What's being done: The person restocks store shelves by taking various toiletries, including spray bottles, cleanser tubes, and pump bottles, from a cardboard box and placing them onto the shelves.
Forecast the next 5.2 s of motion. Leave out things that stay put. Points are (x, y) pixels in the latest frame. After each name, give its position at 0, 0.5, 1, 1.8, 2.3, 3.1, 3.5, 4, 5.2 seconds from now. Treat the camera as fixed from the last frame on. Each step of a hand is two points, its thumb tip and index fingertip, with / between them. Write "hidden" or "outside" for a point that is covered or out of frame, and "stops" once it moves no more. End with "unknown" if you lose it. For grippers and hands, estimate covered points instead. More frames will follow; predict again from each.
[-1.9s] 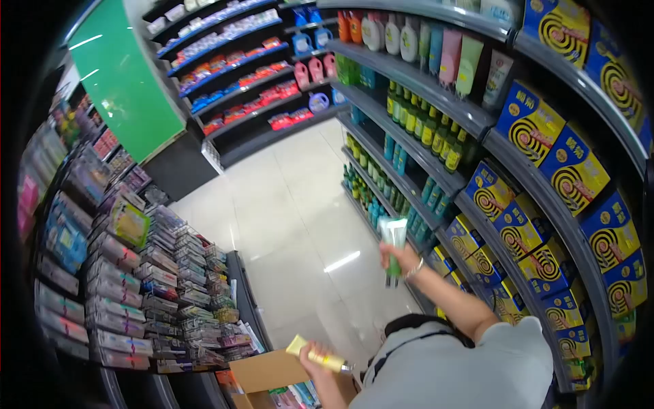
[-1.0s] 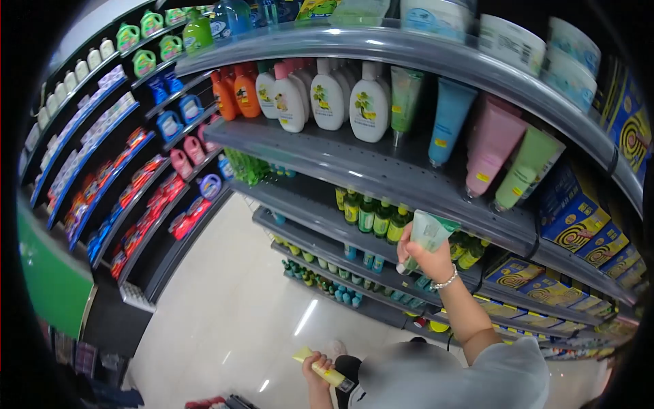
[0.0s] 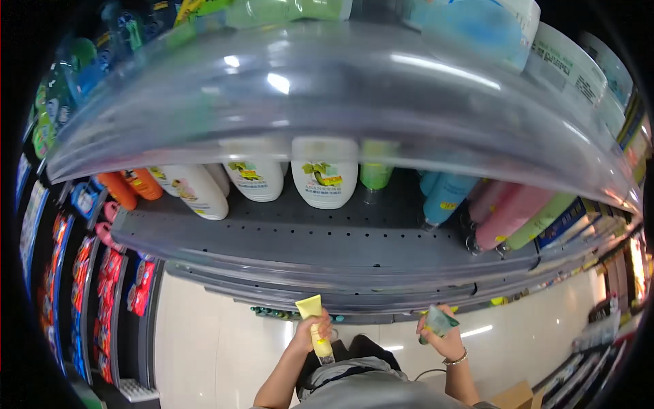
green and white cleanser tube: (437, 323) (401, 352) (387, 200) (393, 179) (389, 170) stops
yellow cleanser tube: (317, 329) (288, 323) (279, 329) (282, 333) (288, 333) (318, 335) (384, 340) (459, 325) (549, 205)
left hand: (320, 319)/(322, 318) (297, 324)/(299, 319) (288, 330)/(289, 326) (292, 335)/(293, 332) (298, 336)/(299, 332) (325, 340)/(325, 335) (386, 350)/(387, 344) (465, 335)/(460, 327) (453, 336)/(456, 337)
right hand: (417, 336)/(425, 320) (399, 374)/(422, 345) (369, 219)/(394, 171) (372, 225)/(409, 190) (375, 214)/(408, 184) (392, 327)/(393, 318) (413, 348)/(414, 343) (442, 355)/(467, 325) (533, 236)/(552, 220)

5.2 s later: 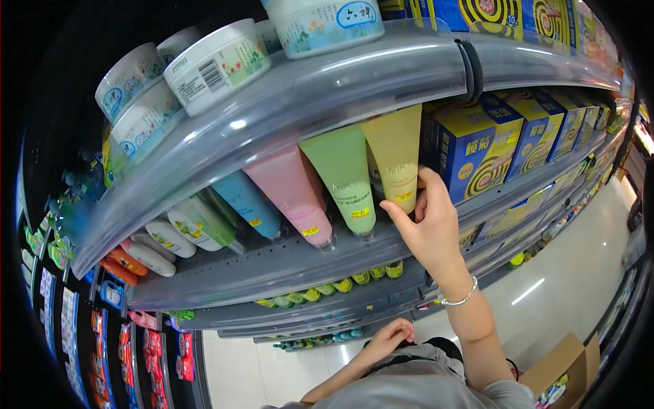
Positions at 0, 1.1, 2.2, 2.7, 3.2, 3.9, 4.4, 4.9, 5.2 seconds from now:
green and white cleanser tube: hidden hidden hidden hidden hidden (547, 365) (549, 367) (566, 379) (595, 365)
left hand: (408, 330)/(413, 331) (389, 349)/(394, 348) (516, 374)/(514, 376) (589, 281)/(587, 285) (596, 298)/(594, 302) (602, 337)/(601, 340) (599, 350)/(597, 352) (589, 357)/(583, 358) (600, 368)/(588, 376)
right hand: (389, 206)/(417, 172) (415, 238)/(445, 212) (523, 380)/(525, 378) (575, 326)/(575, 324) (579, 329)/(578, 328) (539, 373)/(533, 375) (544, 369)/(536, 374) (562, 379)/(554, 383) (589, 367)/(583, 371)

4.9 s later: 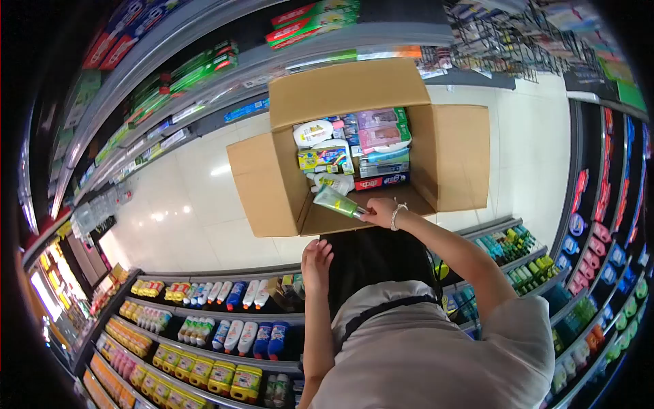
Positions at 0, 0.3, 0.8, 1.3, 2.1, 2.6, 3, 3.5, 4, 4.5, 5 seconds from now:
green and white cleanser tube: (339, 202) (309, 244) (295, 282) (312, 278) (360, 263) (499, 326) (519, 320) (569, 296) (575, 313) (578, 369) (576, 374)
blue cleanser tube: (384, 156) (384, 156) (384, 156) (385, 161) (506, 406) (507, 401) (508, 387) (546, 371) (548, 362) (538, 363) (544, 351)
left hand: (312, 247)/(316, 241) (297, 239)/(316, 217) (284, 274)/(298, 274) (310, 271)/(317, 271) (376, 264)/(364, 275) (505, 328)/(499, 325) (522, 324)/(518, 321) (569, 298)/(566, 294) (574, 315)/(570, 311) (578, 367)/(574, 366) (574, 375)/(571, 377)
right hand: (361, 219)/(370, 213) (347, 266)/(354, 256) (377, 154)/(380, 162) (374, 160)/(377, 163) (489, 376)/(491, 366) (504, 379)/(505, 379) (502, 370)/(501, 369) (543, 355)/(541, 355) (545, 348)/(542, 348) (535, 350)/(533, 350) (542, 338)/(539, 339)

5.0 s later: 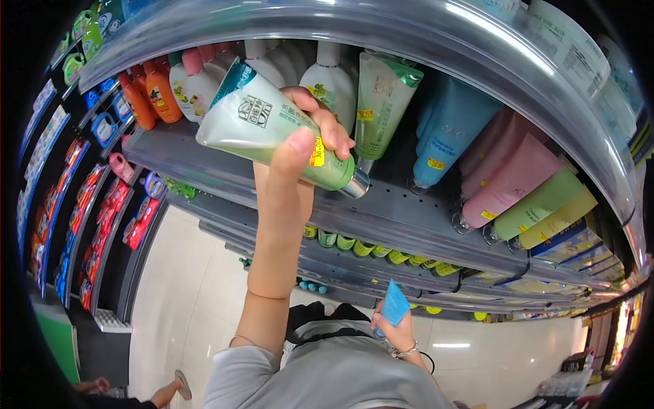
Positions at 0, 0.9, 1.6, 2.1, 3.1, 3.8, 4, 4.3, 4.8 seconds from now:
green and white cleanser tube: (281, 133) (343, 132) (361, 133) (364, 127) (370, 127) (368, 128) (381, 136) (393, 152) (393, 152)
blue cleanser tube: (391, 308) (372, 320) (362, 319) (432, 311) (464, 163) (449, 158) stops
left hand: (296, 135)/(313, 104) (351, 151)/(341, 110) (359, 176)/(345, 128) (359, 183)/(341, 141) (355, 187)/(344, 153) (352, 186)/(342, 155) (349, 180)/(340, 154) (346, 163)/(338, 134) (349, 252)/(340, 235)
right hand: (373, 317)/(378, 312) (355, 325)/(362, 320) (347, 324)/(355, 321) (395, 319)/(435, 280) (414, 196)/(465, 182) (410, 264)/(444, 243) (396, 332)/(410, 321) (374, 395)/(386, 390) (366, 402)/(374, 400)

